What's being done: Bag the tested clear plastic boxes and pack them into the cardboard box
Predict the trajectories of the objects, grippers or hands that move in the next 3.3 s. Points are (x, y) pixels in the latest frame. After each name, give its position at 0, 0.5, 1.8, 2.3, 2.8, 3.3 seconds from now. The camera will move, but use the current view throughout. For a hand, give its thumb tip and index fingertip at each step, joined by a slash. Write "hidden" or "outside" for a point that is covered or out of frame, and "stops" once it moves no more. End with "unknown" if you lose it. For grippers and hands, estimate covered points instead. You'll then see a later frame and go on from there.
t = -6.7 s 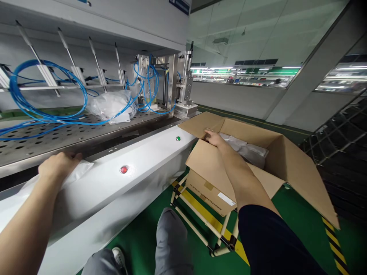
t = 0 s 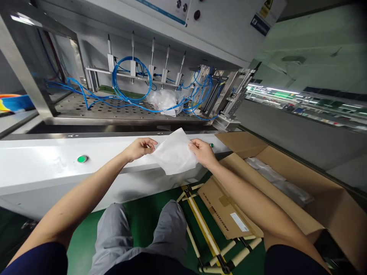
white translucent bag: (174, 153) (178, 159) (171, 165) (171, 166) (176, 166) (177, 162)
left hand: (157, 151)/(156, 144) (168, 160)/(167, 159) (176, 151)/(174, 156) (180, 157)/(173, 160) (179, 156)/(173, 159) (174, 156)/(169, 157)
right hand: (188, 144)/(187, 145) (192, 144)/(191, 147) (166, 163)/(169, 159) (173, 161)/(171, 165) (178, 155)/(179, 161) (179, 154)/(182, 160)

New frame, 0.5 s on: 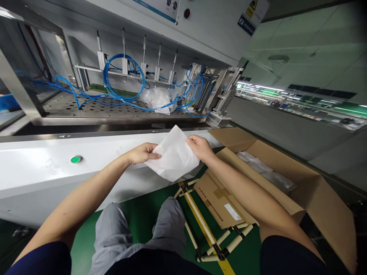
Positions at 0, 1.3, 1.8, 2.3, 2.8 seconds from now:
white translucent bag: (174, 155) (167, 160) (167, 162) (171, 162) (172, 158)
left hand: (163, 156)/(163, 155) (171, 147)/(169, 152) (176, 153)/(169, 156) (175, 152)/(168, 155) (170, 152)/(164, 153)
right hand: (187, 140)/(186, 143) (162, 158)/(164, 155) (168, 157)/(167, 161) (173, 151)/(175, 156) (175, 150)/(177, 155)

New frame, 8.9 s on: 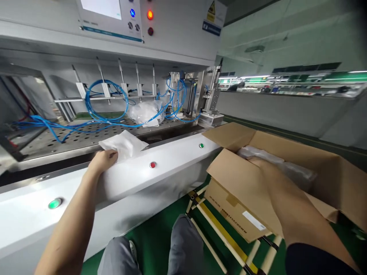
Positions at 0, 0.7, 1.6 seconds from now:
right hand: (244, 145)/(247, 157) (155, 161)/(152, 151) (152, 163)/(155, 149)

